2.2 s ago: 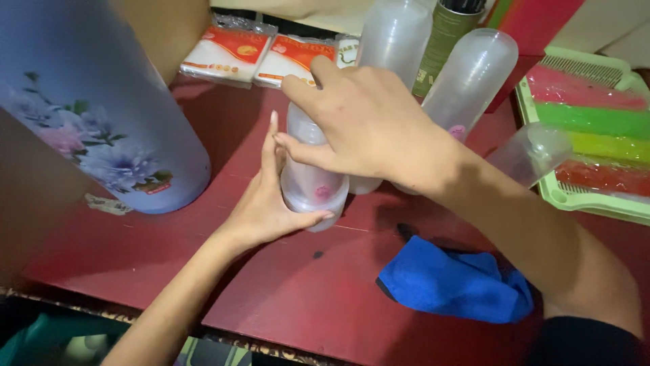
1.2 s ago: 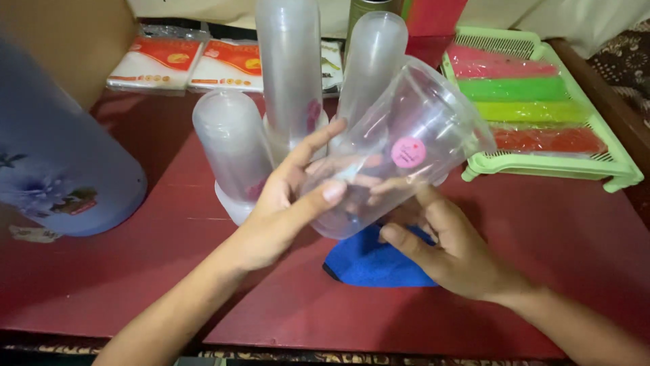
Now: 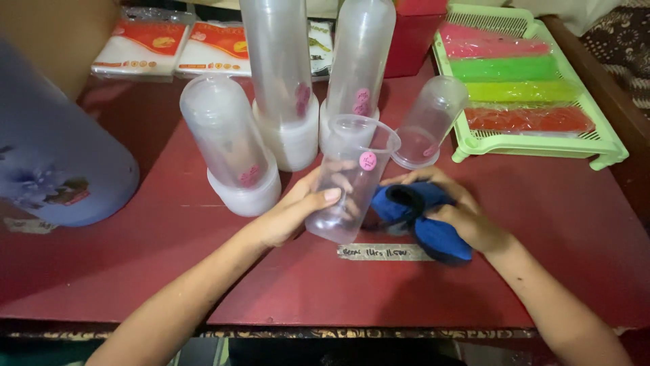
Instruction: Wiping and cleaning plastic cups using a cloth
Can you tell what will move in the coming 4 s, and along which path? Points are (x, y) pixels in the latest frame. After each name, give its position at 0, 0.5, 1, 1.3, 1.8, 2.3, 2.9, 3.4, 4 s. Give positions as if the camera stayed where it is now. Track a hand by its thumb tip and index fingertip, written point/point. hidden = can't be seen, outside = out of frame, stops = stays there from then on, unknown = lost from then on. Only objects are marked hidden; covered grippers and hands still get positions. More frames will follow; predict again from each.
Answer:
clear plastic cup with pink sticker: (348, 180) (355, 187) (354, 190) (358, 193) (367, 215) (380, 232) (351, 192) (364, 200) (364, 209)
blue cloth with black trim: (421, 219) (424, 194) (420, 207) (413, 208) (406, 217) (398, 209) (403, 212) (437, 200) (401, 237)
left hand: (337, 197)/(354, 168) (334, 200)/(369, 174) (350, 206)/(345, 153) (358, 218)/(358, 160) (356, 236)/(367, 173) (363, 264)/(379, 189) (335, 209)/(356, 156) (351, 221)/(366, 162) (348, 194)/(365, 188)
right hand: (423, 215)/(401, 186) (425, 204)/(435, 163) (441, 193)/(442, 169) (427, 200)/(433, 165) (385, 241)/(389, 170) (380, 248)/(382, 210) (388, 247)/(396, 173) (436, 209)/(442, 216) (404, 245)/(392, 231)

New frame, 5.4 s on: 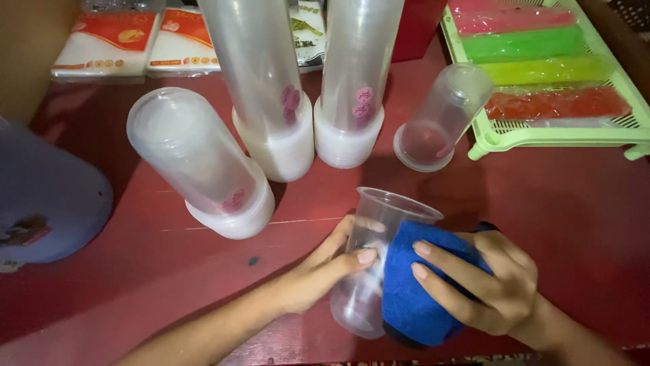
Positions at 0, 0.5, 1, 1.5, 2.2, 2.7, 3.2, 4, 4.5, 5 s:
clear plastic cup with pink sticker: (378, 259) (366, 244) (359, 253) (355, 252) (368, 242) (363, 256) (363, 253) (362, 259) (369, 257) (385, 245)
blue cloth with black trim: (429, 283) (416, 285) (430, 267) (397, 300) (426, 267) (398, 296) (403, 299) (407, 295) (406, 298) (424, 270)
left hand: (370, 253)/(382, 234) (347, 207)/(380, 216) (333, 202)/(370, 220) (335, 212)/(383, 239) (353, 209)/(366, 208) (347, 213)/(390, 208) (349, 214)/(372, 211) (363, 234)/(372, 210) (353, 225)/(367, 207) (368, 242)/(364, 186)
right hand: (426, 276)/(419, 269) (417, 293)/(399, 274) (431, 265)/(416, 255) (398, 306)/(378, 301) (441, 271)/(415, 256) (404, 323)/(395, 318) (402, 325)/(397, 307) (408, 296)/(392, 287) (405, 297)/(394, 289) (424, 283)/(422, 257)

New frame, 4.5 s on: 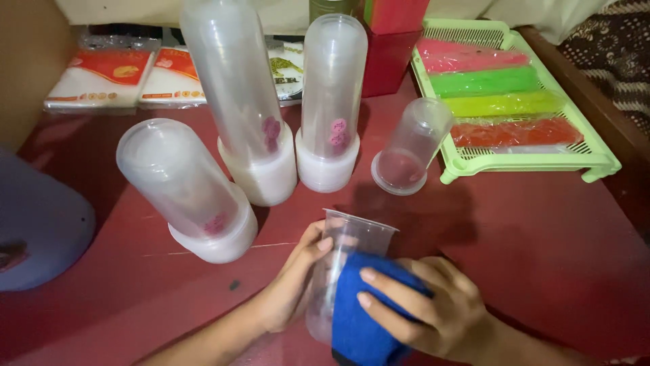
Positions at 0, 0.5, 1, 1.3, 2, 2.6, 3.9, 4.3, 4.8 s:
clear plastic cup with pink sticker: (345, 272) (359, 259) (353, 256) (339, 264) (330, 274) (340, 262) (328, 265) stops
blue cloth with black trim: (376, 307) (394, 281) (385, 305) (374, 313) (391, 278) (381, 308) (383, 283) (379, 286) (386, 292)
left hand: (329, 241)/(343, 225) (342, 256)/(340, 204) (334, 244)/(347, 225) (321, 228)/(348, 230) (309, 217)/(343, 237) (316, 226)/(355, 214) (304, 217)/(343, 234) (306, 210)/(351, 222) (304, 207)/(350, 232)
right hand: (375, 307)/(363, 298) (395, 294)/(391, 268) (394, 309)/(375, 297) (374, 317)/(358, 308) (390, 291)/(384, 264) (390, 317)/(369, 303) (387, 295)/(372, 267) (383, 295)/(370, 271) (395, 294)/(380, 278)

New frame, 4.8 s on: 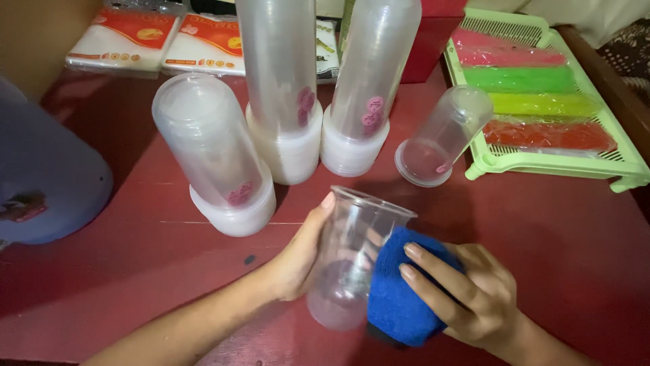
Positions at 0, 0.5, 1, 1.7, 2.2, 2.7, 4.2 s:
clear plastic cup with pink sticker: (354, 257) (353, 243) (363, 247) (366, 243) (372, 242) (366, 248) (348, 255)
blue cloth with black trim: (411, 287) (410, 285) (413, 277) (388, 307) (387, 314) (385, 317) (421, 258)
left hand: (332, 193)/(375, 222) (329, 197)/(368, 220) (347, 209)/(376, 231) (367, 231)/(353, 211) (370, 239)/(379, 209) (361, 218)/(361, 213) (338, 206)/(347, 210)
right hand: (419, 289)/(407, 271) (424, 295)/(404, 270) (418, 281)/(409, 264) (384, 306)/(371, 298) (384, 317)/(368, 312) (379, 325)/(368, 317) (439, 261)/(415, 206)

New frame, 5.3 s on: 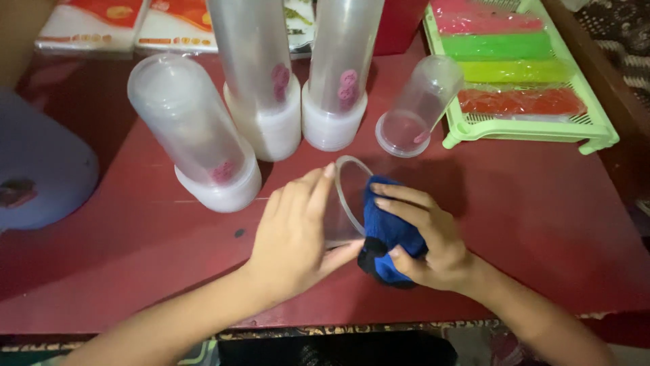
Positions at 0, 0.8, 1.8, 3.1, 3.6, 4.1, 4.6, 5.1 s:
clear plastic cup with pink sticker: (333, 206) (359, 213) (369, 182) (371, 174) (372, 169) (376, 167) (373, 160) (356, 145)
blue cloth with black trim: (392, 232) (424, 215) (426, 210) (425, 207) (421, 197) (427, 193) (421, 201) (432, 200)
left hand: (367, 245)/(330, 168) (344, 216)/(362, 212) (315, 172)/(352, 219) (313, 177)/(337, 172) (335, 199)/(332, 173) (345, 217)/(326, 157) (330, 197)/(325, 158) (326, 191)/(312, 145)
right hand: (391, 246)/(383, 202) (431, 226)/(436, 187) (443, 197)/(458, 171) (445, 187)/(453, 167) (437, 184)/(448, 152) (436, 184)/(452, 151) (436, 193)/(451, 155) (418, 238)/(461, 194)

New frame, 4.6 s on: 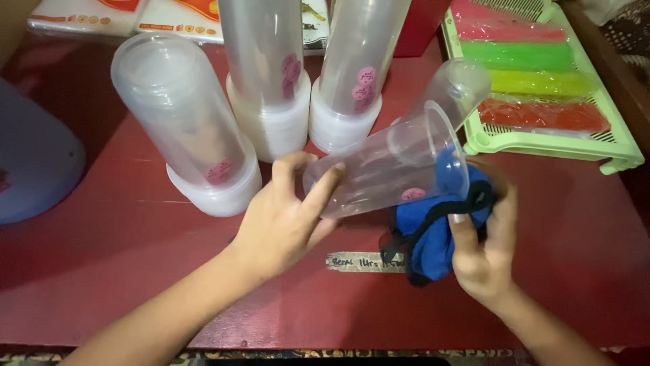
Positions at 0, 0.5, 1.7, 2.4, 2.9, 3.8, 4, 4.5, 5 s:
clear plastic cup with pink sticker: (388, 170) (371, 152) (342, 202) (336, 209) (341, 214) (337, 212) (337, 211) (346, 214) (347, 199)
blue cloth with black trim: (440, 219) (455, 220) (399, 275) (382, 282) (384, 304) (379, 309) (376, 304) (379, 298) (375, 290)
left hand: (337, 207)/(335, 165) (334, 201)/(323, 150) (370, 251)/(384, 232) (375, 261)/(390, 271) (378, 260)/(393, 294) (381, 272)/(378, 280) (369, 253)/(364, 250) (366, 275)/(391, 280) (363, 265)/(328, 181)
right hand: (458, 210)/(477, 169) (437, 261)/(490, 215) (398, 283)/(387, 281) (376, 302)/(373, 296) (377, 331)/(373, 322) (379, 333)/(369, 317) (371, 317)/(366, 308) (381, 317)/(368, 307) (371, 306)/(369, 292)

